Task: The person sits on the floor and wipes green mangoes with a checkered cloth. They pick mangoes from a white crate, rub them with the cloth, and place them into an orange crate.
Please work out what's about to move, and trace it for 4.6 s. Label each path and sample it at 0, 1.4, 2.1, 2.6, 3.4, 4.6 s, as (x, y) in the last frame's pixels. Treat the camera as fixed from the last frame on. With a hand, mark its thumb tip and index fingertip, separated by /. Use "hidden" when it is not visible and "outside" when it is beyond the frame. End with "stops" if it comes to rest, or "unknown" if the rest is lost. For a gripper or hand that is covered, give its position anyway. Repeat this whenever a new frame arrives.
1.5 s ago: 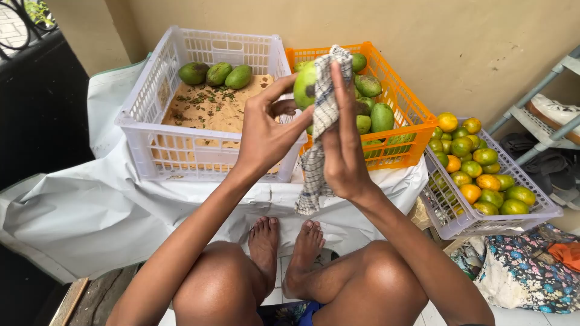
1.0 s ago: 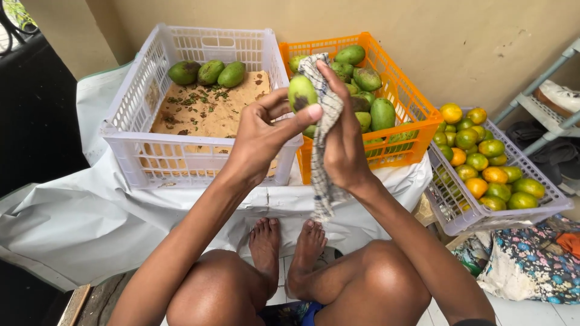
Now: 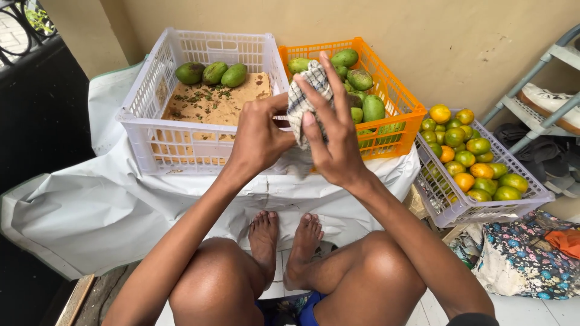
checkered cloth: (308, 101) (309, 117) (322, 127) (321, 128) (311, 121) (320, 121)
green mango with dark spot: hidden hidden (311, 112) (309, 113) (298, 109) (310, 103)
left hand: (296, 123)/(301, 123) (309, 130)/(305, 86) (321, 137)/(314, 88) (314, 137)/(314, 90) (309, 129)/(304, 87) (318, 131)/(310, 88)
right hand: (308, 115)/(298, 77) (303, 108)/(300, 79) (327, 104)/(319, 61) (317, 106)/(313, 89) (306, 106)/(301, 74) (331, 97)/(343, 56)

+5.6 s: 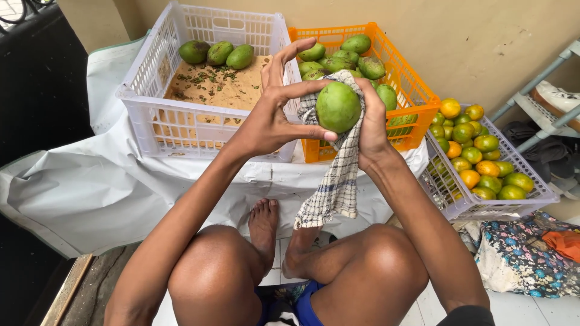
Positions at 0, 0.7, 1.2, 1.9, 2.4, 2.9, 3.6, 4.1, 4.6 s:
checkered cloth: (342, 163) (310, 114) (330, 128) (340, 114) (325, 133) (321, 86) (328, 122) (334, 136) (338, 135)
green mango with dark spot: (338, 107) (310, 61) (318, 86) (318, 87) (321, 80) (308, 83) (322, 82) (320, 101) (324, 103)
left hand: (333, 142)/(337, 90) (316, 86)/(295, 44) (329, 112)/(313, 60) (333, 114)/(311, 55) (334, 108)/(320, 43) (325, 101)/(317, 57) (330, 108)/(327, 55) (327, 129)/(322, 81) (329, 129)/(334, 79)
right hand: (354, 75)/(328, 75) (329, 88)/(334, 55) (347, 68)/(331, 53) (351, 77)/(348, 73) (342, 76)/(327, 56) (323, 84)/(328, 48) (349, 77)/(322, 50) (334, 81)/(312, 60) (359, 86)/(356, 109)

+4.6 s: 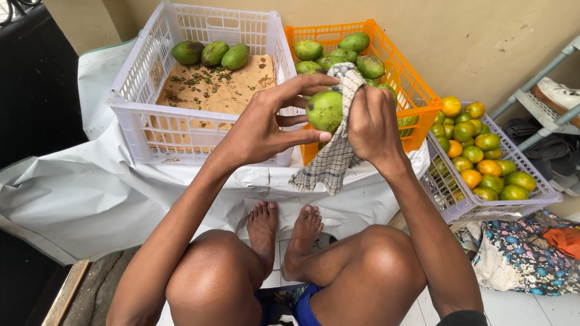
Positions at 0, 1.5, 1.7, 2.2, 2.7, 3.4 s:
checkered cloth: (340, 140) (337, 108) (333, 147) (331, 147) (329, 154) (383, 141)
green mango with dark spot: (325, 110) (321, 109) (336, 101) (332, 97) (333, 90) (287, 56)
left hand: (331, 138)/(336, 86) (337, 138)/(329, 83) (339, 128)/(331, 78) (331, 127)/(327, 77) (333, 118)/(326, 76) (294, 85)/(283, 50)
right hand: (361, 90)/(357, 113) (339, 95)/(329, 65) (365, 77)/(342, 71) (357, 73)/(307, 80) (347, 83)/(318, 96) (419, 68)/(405, 102)

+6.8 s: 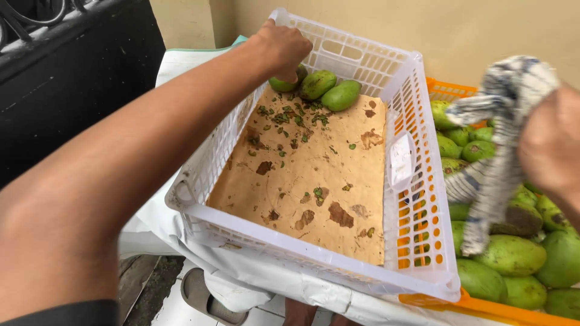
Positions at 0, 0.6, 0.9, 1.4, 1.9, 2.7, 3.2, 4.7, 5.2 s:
checkered cloth: (498, 131) (445, 144) (434, 145) (423, 141) (424, 136) (493, 125) outside outside outside
green mango with dark patch: (286, 80) (297, 84) (298, 82) (296, 82) (296, 81) outside hidden outside outside
left hand: (292, 76)/(289, 63) (287, 81)/(279, 78) (287, 86)/(285, 79) (285, 84)/(280, 75) (286, 89)/(281, 74) (387, 40)/(368, 3) outside (566, 320)/(515, 199) outside/(530, 225)
right hand: (517, 80)/(489, 99) (465, 124)/(447, 130) (452, 136)/(425, 130) (447, 135)/(433, 105) (451, 111)/(415, 120) (561, 62)/(510, 64) outside outside outside

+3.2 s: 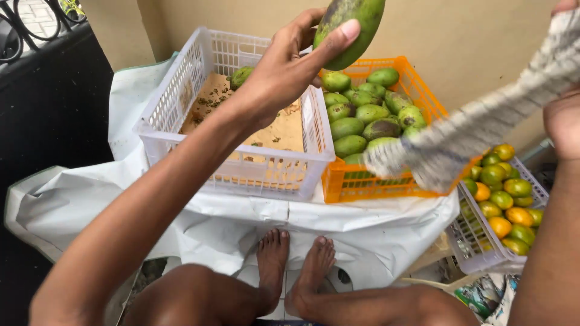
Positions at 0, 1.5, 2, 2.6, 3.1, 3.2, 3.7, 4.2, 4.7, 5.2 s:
checkered cloth: (485, 122) (363, 180) (368, 177) (354, 156) (344, 119) (352, 120) (355, 137) (352, 182) (361, 142) (356, 136)
green mango with dark patch: (349, 29) (350, 116) (360, 137) (345, 140) (323, 97) (333, 102) (339, 118) (354, 120) (348, 116) (344, 115)
left hand: (350, 29)/(351, 17) (363, 131)/(340, 89) (367, 150)/(357, 106) (356, 133)/(347, 104) (325, 106)/(323, 95) (341, 113)/(334, 92) (353, 114)/(342, 98) (365, 131)/(350, 99) (358, 137)/(353, 100) (352, 126)/(344, 98)
right hand: (573, 73)/(565, 82) (392, 134)/(380, 100) (395, 129)/(388, 106) (373, 146)/(367, 96) (343, 169)/(341, 115) (353, 163)/(354, 109) (340, 155)/(368, 98) (356, 149)/(387, 105) (368, 167)/(373, 103) (367, 153)/(377, 95)

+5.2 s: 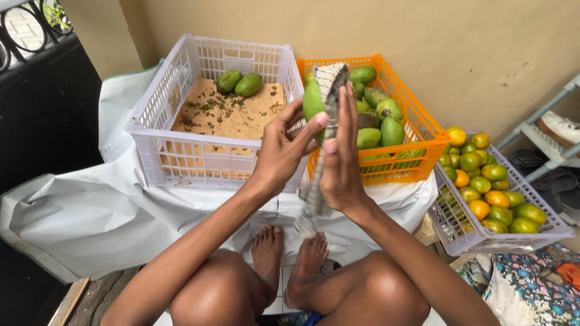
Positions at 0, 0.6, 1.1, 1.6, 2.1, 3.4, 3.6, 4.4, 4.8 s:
checkered cloth: (326, 127) (329, 154) (334, 175) (316, 114) (317, 146) (322, 166) (327, 110) (325, 107) (334, 138)
green mango with dark patch: (316, 109) (319, 133) (329, 141) (321, 121) (312, 99) (325, 106) (313, 107) (321, 140) (320, 106)
left hand: (324, 118)/(317, 94) (335, 141)/(320, 110) (337, 158)/(335, 127) (324, 125)/(316, 92) (327, 114)/(315, 87) (333, 122)/(324, 88) (325, 130)/(313, 88) (330, 151)/(330, 111) (332, 125)/(318, 88)
right hand: (336, 141)/(344, 88) (341, 130)/(326, 97) (355, 136)/(330, 117) (317, 156)/(303, 107) (334, 139)/(331, 84) (351, 140)/(356, 88) (329, 146)/(330, 91) (350, 137)/(322, 104) (339, 148)/(346, 91)

